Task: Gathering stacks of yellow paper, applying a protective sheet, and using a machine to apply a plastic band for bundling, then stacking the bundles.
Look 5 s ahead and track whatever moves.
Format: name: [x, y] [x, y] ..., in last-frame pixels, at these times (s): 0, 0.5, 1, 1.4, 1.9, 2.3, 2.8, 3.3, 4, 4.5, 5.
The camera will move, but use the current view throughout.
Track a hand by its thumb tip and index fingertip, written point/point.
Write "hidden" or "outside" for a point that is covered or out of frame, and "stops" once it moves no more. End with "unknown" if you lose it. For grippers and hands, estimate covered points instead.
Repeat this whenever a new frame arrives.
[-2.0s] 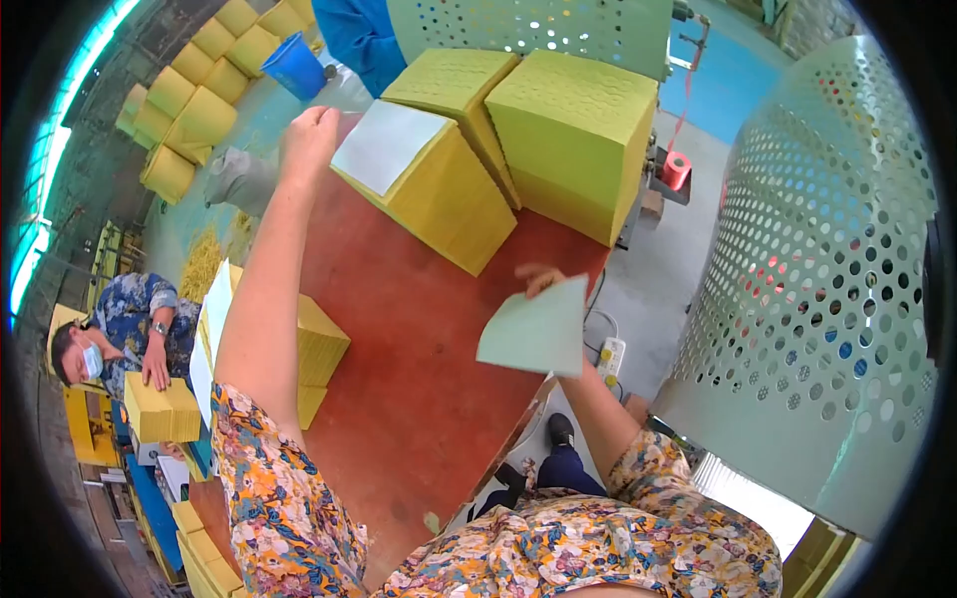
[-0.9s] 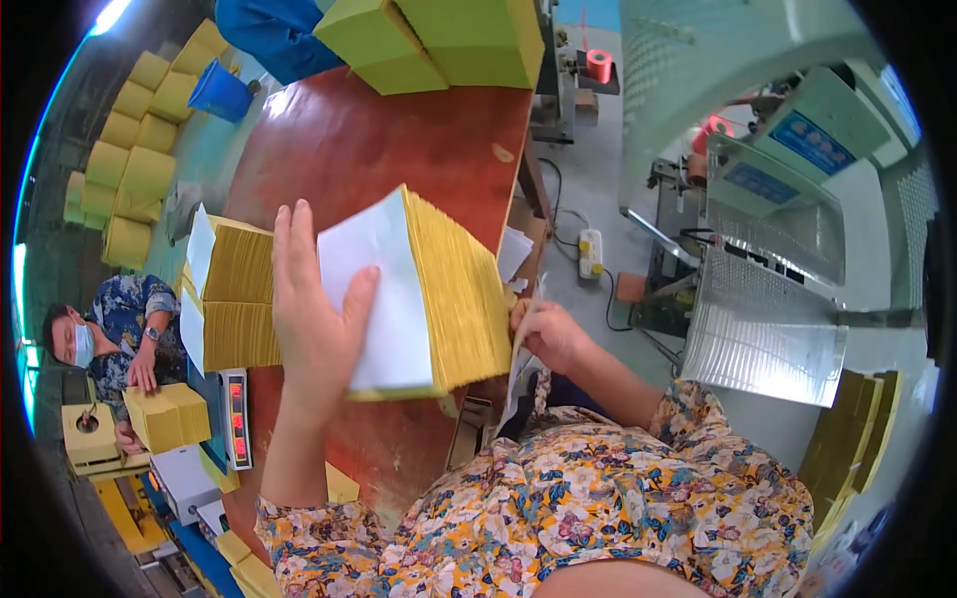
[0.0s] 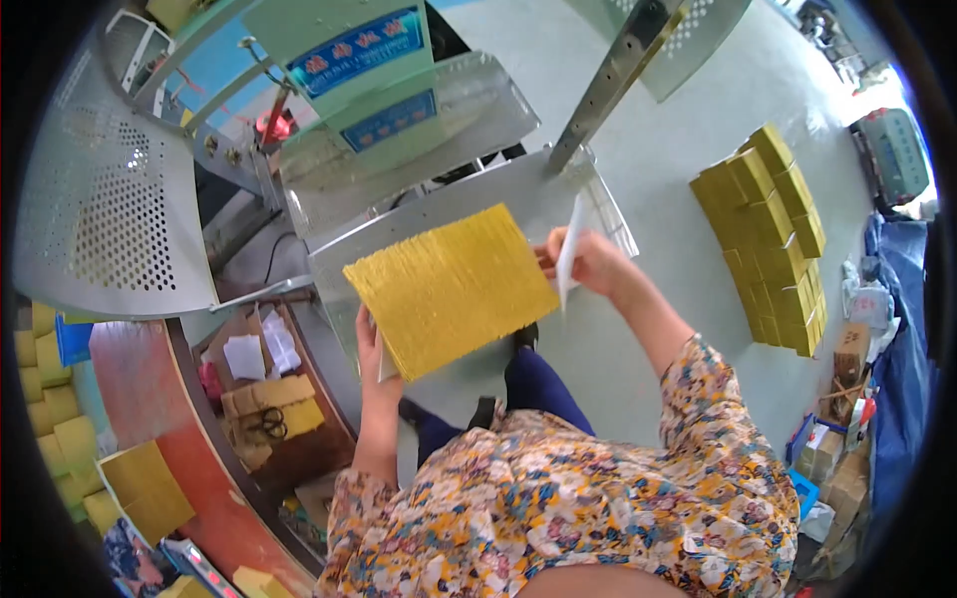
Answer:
yellow paper stack with ruffled edges: [452, 292] [476, 285] [488, 280] [492, 275] [492, 279] [493, 276] [495, 273] [480, 245] [470, 162] [468, 150] [474, 145]
left hand: [390, 326]/[371, 301] [405, 323]/[400, 302] [385, 306]/[407, 293] [395, 300]/[406, 284] [389, 299]/[406, 285] [393, 297]/[405, 286] [408, 292]/[420, 302] [397, 268]/[421, 256] [388, 174]/[412, 172] [403, 172]/[414, 164] [412, 174]/[422, 160]
right hand: [555, 257]/[554, 259] [558, 246]/[548, 244] [551, 243]/[548, 218] [570, 233]/[556, 225] [579, 233]/[563, 231] [576, 236]/[560, 232] [578, 236]/[560, 232] [558, 206]/[537, 200] [543, 130]/[524, 136] [540, 120]/[524, 115] [536, 137]/[525, 120]

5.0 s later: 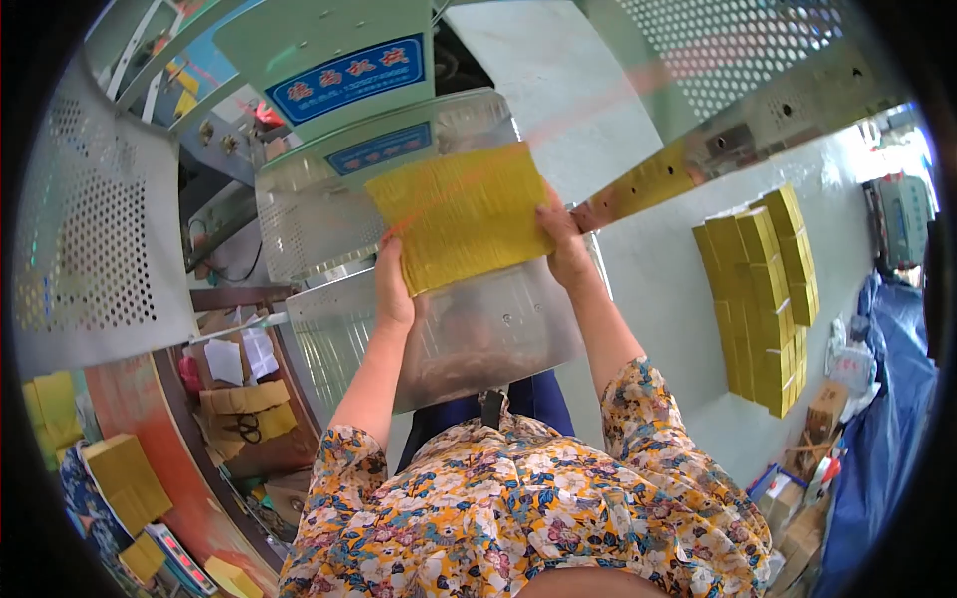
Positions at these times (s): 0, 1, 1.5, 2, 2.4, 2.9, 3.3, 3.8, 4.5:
yellow paper stack with ruffled edges: [464, 215] [440, 214] [460, 349] [460, 340] [445, 346] [575, 376] [710, 403] [780, 387] [812, 351]
white protective sheet: hidden hidden hidden [380, 367] hidden hidden hidden hidden [821, 324]
white protective sheet: hidden hidden hidden [542, 298] [524, 334] [621, 373] [731, 409] [781, 413] [810, 372]
left hand: [391, 242]/[406, 219] [369, 224]/[393, 207] [403, 366]/[398, 365] [384, 336]/[411, 331] [371, 325]/[390, 316] [560, 337]/[580, 336] [734, 361]/[730, 370] [804, 351]/[792, 356] [823, 342]/[815, 331]
right hand: [536, 212]/[530, 180] [494, 214]/[510, 159] [522, 366]/[536, 335] [542, 323]/[535, 321] [536, 340]/[529, 335] [627, 380]/[617, 367] [725, 422]/[720, 411] [779, 414]/[775, 403] [812, 370]/[806, 363]

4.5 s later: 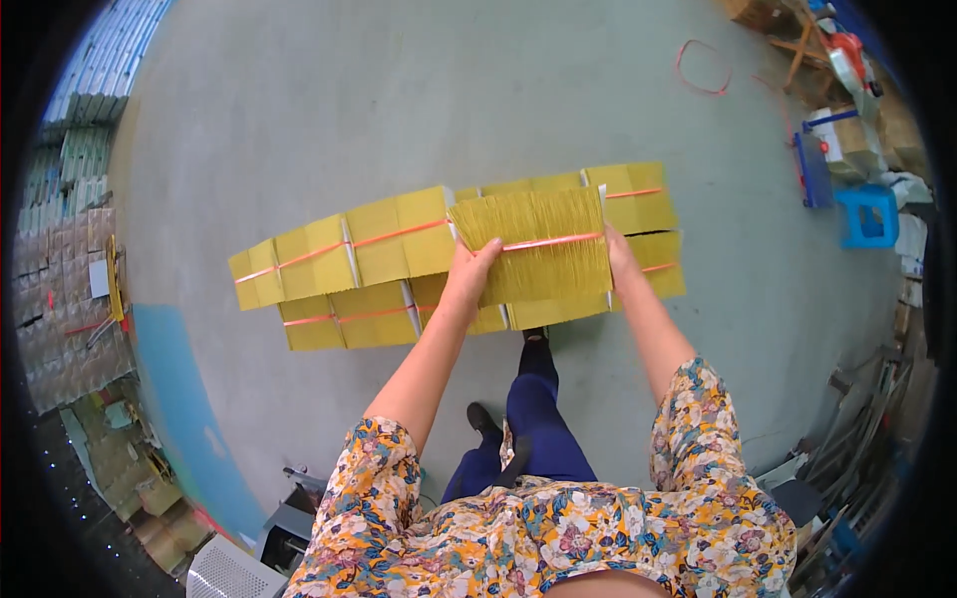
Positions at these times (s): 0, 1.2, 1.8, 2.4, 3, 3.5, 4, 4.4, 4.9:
yellow paper stack with ruffled edges: [531, 244] [503, 226] hidden hidden hidden hidden hidden hidden hidden
left hand: [499, 240]/[479, 225] [438, 493]/[434, 483] outside outside outside outside stops
right hand: [597, 221]/[577, 219] [501, 372]/[502, 372] [433, 523]/[437, 516] outside outside outside stops

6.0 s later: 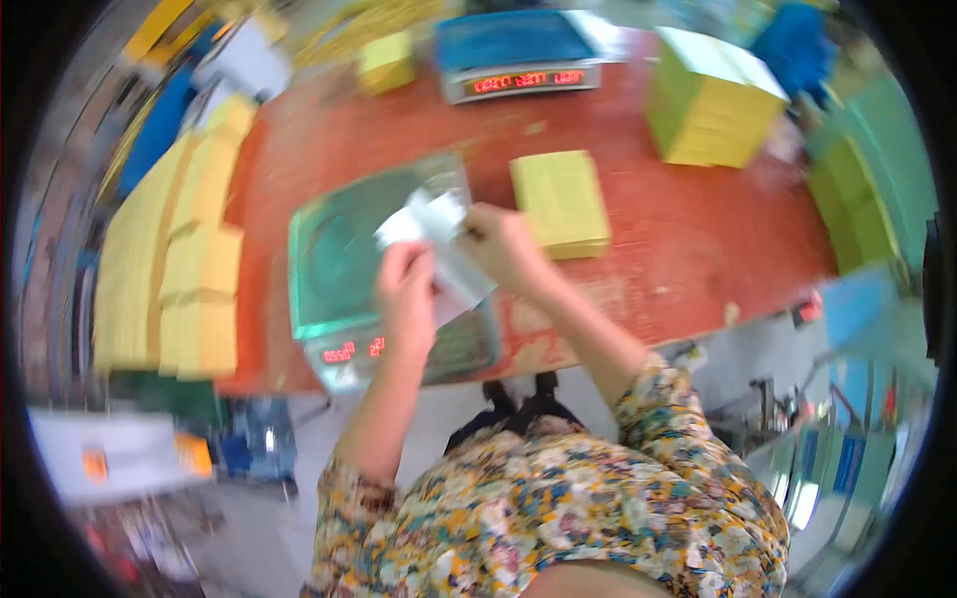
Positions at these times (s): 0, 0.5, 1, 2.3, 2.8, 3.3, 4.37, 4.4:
smooth yellow paper stack: [863, 233] [863, 233] [863, 233] [858, 228] [850, 226] [848, 234] [741, 310] [747, 303]
white protective sheet: [449, 284] [615, 347] [843, 232] [862, 214] [861, 213] [862, 220] [820, 289] [821, 284]
white protective sheet: [446, 227] [666, 275] [774, 276] [823, 266] [823, 265] [821, 270] [721, 398] [726, 394]
white protective sheet: [401, 229] [431, 261] stops
left hand: [420, 261]/[420, 250] [587, 318]/[611, 293] [845, 203]/[848, 205] [868, 206]/[869, 206] [869, 208]/[868, 210] [872, 216]/[870, 219] [816, 294]/[838, 259] [817, 292]/[837, 248]
right hand: [460, 243]/[463, 234] [692, 283]/[693, 293] [780, 296]/[780, 293] [824, 276]/[830, 270] [831, 269]/[835, 264] [827, 278]/[831, 276] [734, 372]/[718, 375] [734, 375]/[718, 378]

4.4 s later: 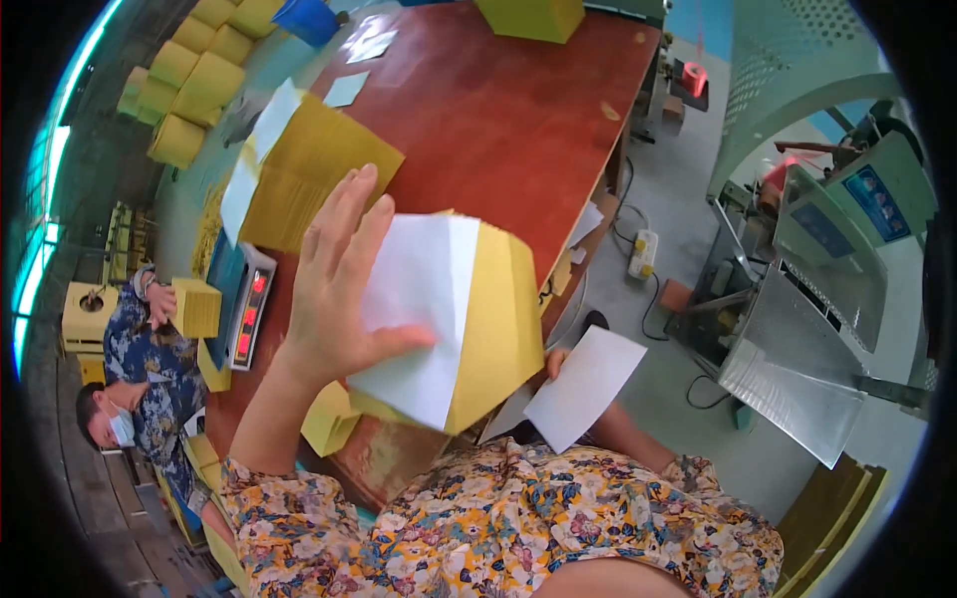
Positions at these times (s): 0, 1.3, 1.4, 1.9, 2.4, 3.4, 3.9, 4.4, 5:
smooth yellow paper stack: [476, 326] [437, 318] [438, 320] [442, 318] stops
white protective sheet: [419, 314] [352, 376] [352, 377] [369, 394] hidden hidden [349, 360] [346, 353] [348, 346]
white protective sheet: [585, 389] [508, 249] [511, 256] [516, 252] [513, 253] [512, 242] [494, 247] [486, 251] hidden
left hand: [436, 319]/[406, 211] [341, 384]/[359, 360] [338, 378]/[359, 363] [346, 365]/[364, 362] [349, 378]/[369, 374] [354, 369]/[375, 352] [354, 372]/[372, 352] [355, 373]/[374, 355] [353, 365]/[373, 347]
right hand: [577, 363]/[561, 381] [530, 275]/[512, 258] [530, 270]/[512, 243] [514, 273]/[497, 252] [510, 264]/[506, 256] [518, 249]/[511, 252] [513, 256]/[514, 259] [509, 269]/[501, 263] [501, 261]/[494, 253]

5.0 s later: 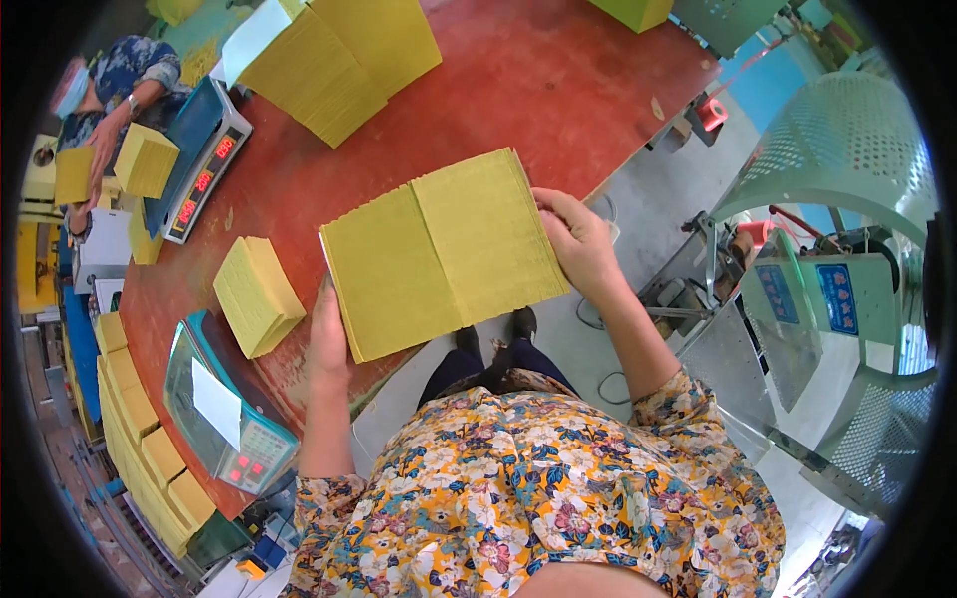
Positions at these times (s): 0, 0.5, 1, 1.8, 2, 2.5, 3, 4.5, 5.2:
smooth yellow paper stack: [444, 254] [462, 286] [664, 427] [730, 415] [731, 419] [751, 425] [779, 393] [780, 391] [719, 434]
left hand: [328, 279]/[352, 261] [357, 278]/[388, 264] [623, 385]/[637, 377] [742, 395]/[745, 382] [737, 395]/[741, 393] [744, 390]/[745, 387] [783, 362]/[778, 357] [784, 367]/[780, 362] [695, 428]/[689, 419]
right hand: [542, 212]/[531, 200] [560, 284]/[549, 255] [706, 451]/[705, 428] [743, 430]/[747, 415] [743, 434]/[745, 419] [768, 450]/[770, 432] [790, 426]/[790, 406] [791, 422]/[788, 404] [741, 453]/[743, 431]

